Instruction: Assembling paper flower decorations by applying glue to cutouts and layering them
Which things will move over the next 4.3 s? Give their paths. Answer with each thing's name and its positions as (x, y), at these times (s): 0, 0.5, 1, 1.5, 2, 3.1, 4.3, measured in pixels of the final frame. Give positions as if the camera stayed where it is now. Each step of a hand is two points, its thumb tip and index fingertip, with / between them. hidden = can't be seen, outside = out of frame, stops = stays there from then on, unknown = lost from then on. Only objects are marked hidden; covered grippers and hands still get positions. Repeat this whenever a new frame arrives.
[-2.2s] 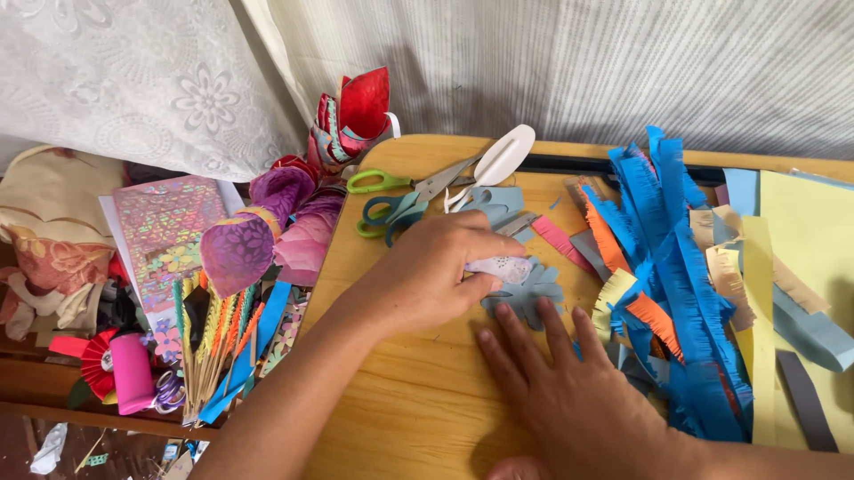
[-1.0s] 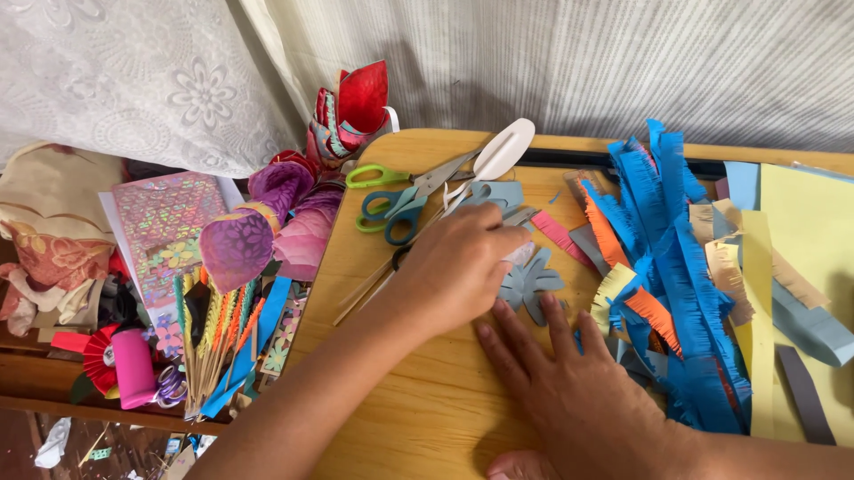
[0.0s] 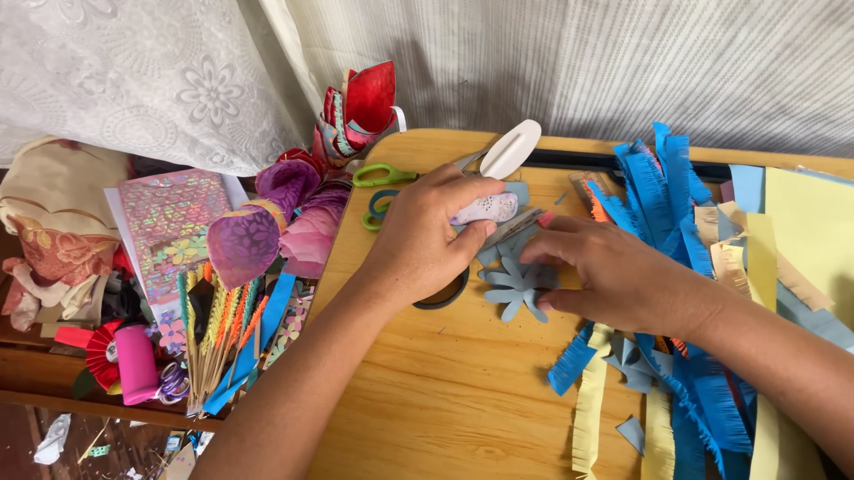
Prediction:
small glue bottle with pale label: (486, 209) (481, 208) (486, 222) (496, 256) (501, 247) (527, 261) (557, 255)
gray-blue paper flower cutout: (520, 285) (530, 258) (549, 278) stops
left hand: (486, 223)/(504, 189) (484, 222)/(500, 189) (486, 235)/(504, 202) (498, 278)/(517, 251) (491, 255)/(518, 234) (521, 267)/(551, 245) (533, 258)/(568, 237)
right hand: (542, 307)/(528, 274) (544, 264)/(558, 260) (555, 379)/(535, 281) (536, 410)/(543, 288) (505, 467)/(505, 334) (498, 456)/(521, 309) (488, 458)/(523, 307)

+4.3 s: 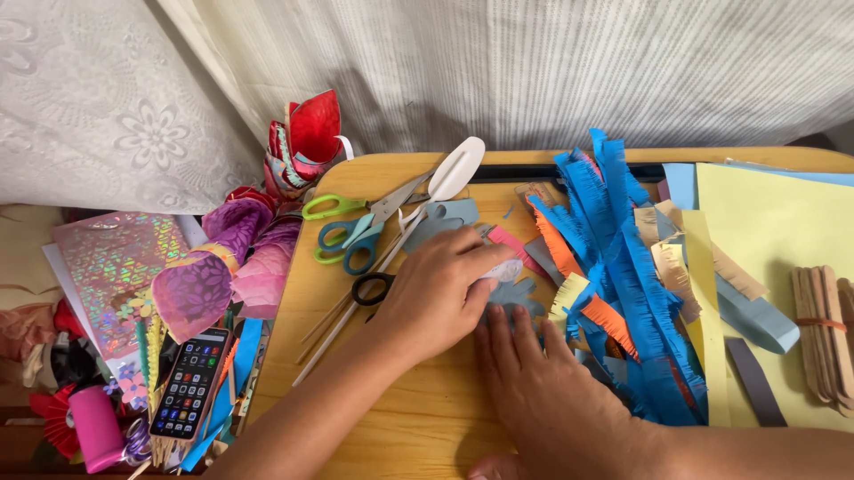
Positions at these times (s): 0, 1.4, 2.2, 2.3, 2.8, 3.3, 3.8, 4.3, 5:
small glue bottle with pale label: (503, 271) (496, 256) (500, 258) (496, 264) (492, 274) (497, 282) (496, 276) (497, 269) (492, 255)
left hand: (481, 276)/(511, 252) (472, 259)/(494, 247) (475, 264)/(497, 250) (480, 273)/(503, 249) (480, 278)/(502, 260) (483, 287)/(508, 264) (476, 280)/(504, 261) (476, 274)/(498, 254) (479, 265)/(503, 239)

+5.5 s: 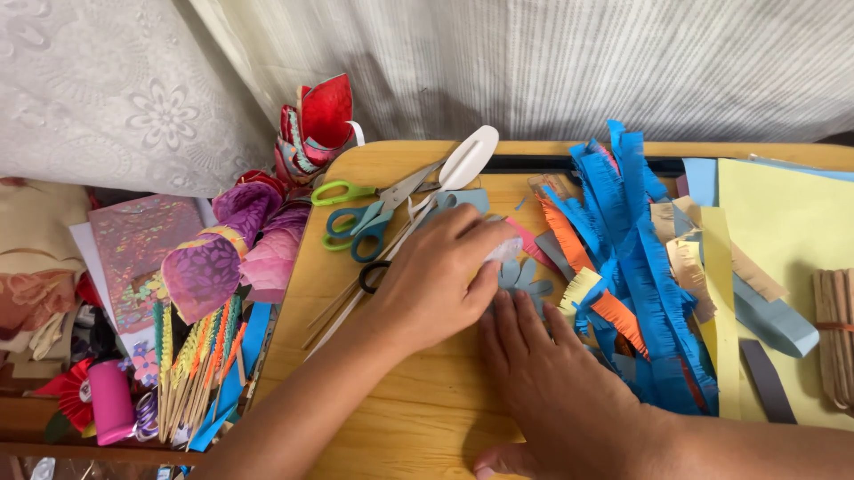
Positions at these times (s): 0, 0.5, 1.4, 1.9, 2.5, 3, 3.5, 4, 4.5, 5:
small glue bottle with pale label: (504, 251) (503, 257) (514, 275) (521, 273) (524, 256) (511, 228) (479, 276) (504, 299) (487, 300) (486, 301)
left hand: (489, 260)/(515, 232) (487, 267)/(512, 239) (495, 279)/(516, 263) (502, 281)/(520, 262) (505, 266)/(525, 237) (497, 248)/(513, 212) (474, 280)/(497, 266) (483, 301)/(521, 290) (480, 311)/(513, 285) (484, 313)/(509, 288)
right hand: (467, 476)/(482, 312) (463, 475)/(480, 311) (468, 476)/(479, 319) (471, 473)/(481, 324) outside/(481, 318) (480, 474)/(483, 314) (512, 270)/(505, 190) (520, 291)/(512, 186) stops

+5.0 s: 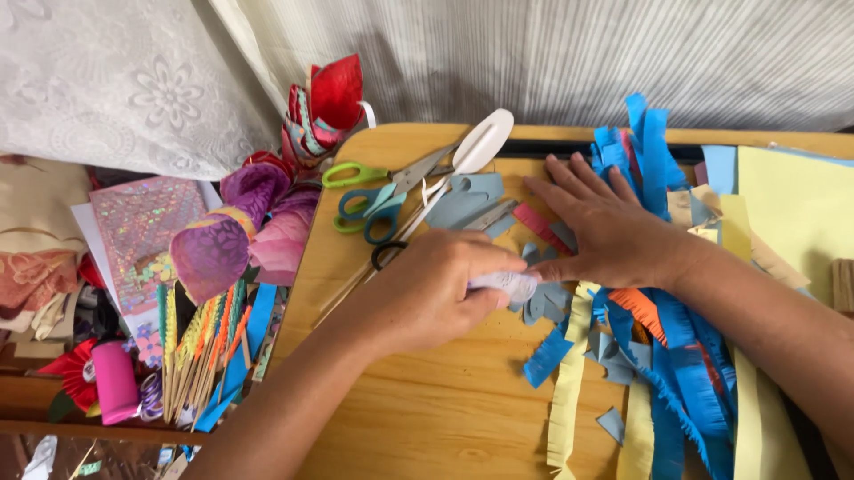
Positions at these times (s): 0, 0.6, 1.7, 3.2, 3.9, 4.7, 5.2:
small glue bottle with pale label: (504, 284) (504, 284) (504, 275) (494, 265) (488, 283) (494, 272) (511, 283)
left hand: (502, 296)/(528, 272) (501, 291)/(524, 281) (512, 282)/(523, 268) (493, 277)/(517, 256) (484, 290)/(507, 279) (487, 278)/(508, 265) (501, 289)/(535, 275)
right hand: (529, 274)/(526, 175) (527, 276)/(524, 179) (530, 274)/(520, 182) (517, 284)/(521, 190) (517, 287)/(519, 188) (518, 270)/(517, 189) (519, 270)/(517, 189)

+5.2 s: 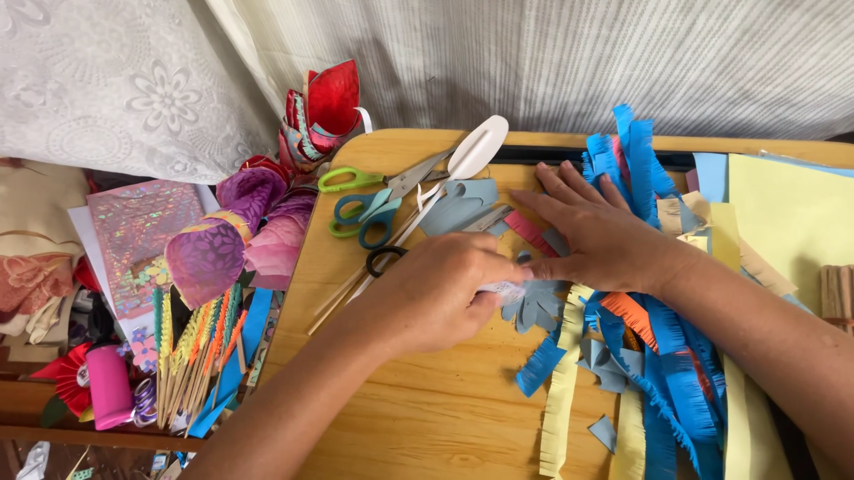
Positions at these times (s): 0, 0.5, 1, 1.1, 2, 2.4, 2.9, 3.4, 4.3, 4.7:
small glue bottle with pale label: (503, 289) (494, 294) (503, 280) (505, 279) (504, 279) (493, 265) (498, 272) (503, 276) (500, 267) (491, 269)
left hand: (493, 295)/(527, 281) (485, 299)/(512, 284) (506, 290)/(522, 272) (515, 294)/(522, 269) (512, 291)/(510, 270) (504, 277)/(505, 255) (505, 284)/(509, 264) (506, 282)/(509, 272) (508, 277)/(514, 262) (497, 284)/(503, 269)
right hand: (512, 276)/(510, 195) (513, 279)/(509, 198) (520, 292)/(512, 198) (519, 293)/(513, 197) (534, 287)/(512, 195) (525, 293)/(515, 268) (523, 278)/(513, 268) stops

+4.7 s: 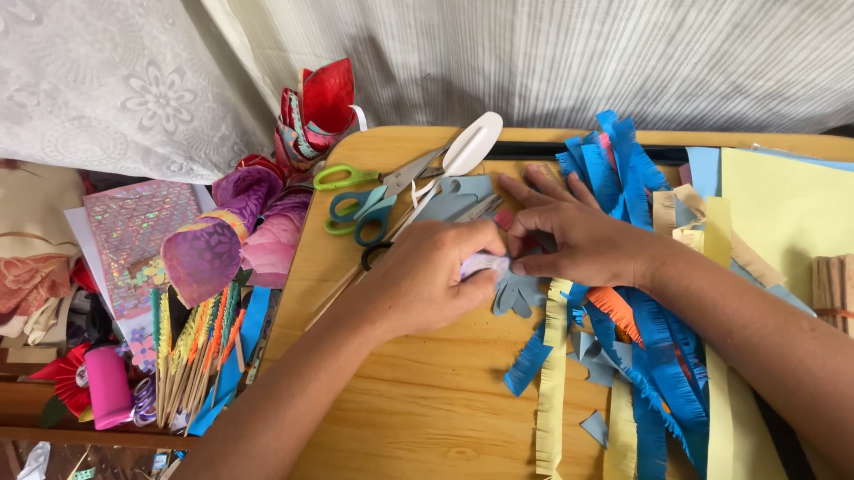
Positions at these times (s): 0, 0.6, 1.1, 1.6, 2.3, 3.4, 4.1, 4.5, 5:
small glue bottle with pale label: (484, 264) (503, 278) (501, 285) (500, 274) (506, 279) (501, 288) (496, 269) (503, 286) (494, 269)
left hand: (491, 279)/(497, 263) (510, 287)/(513, 279) (507, 298)/(514, 287) (510, 291)/(520, 271) (518, 285)/(516, 276) (514, 293)/(506, 294) (517, 277)/(513, 276) (518, 288)/(513, 293) (518, 278)/(515, 272)

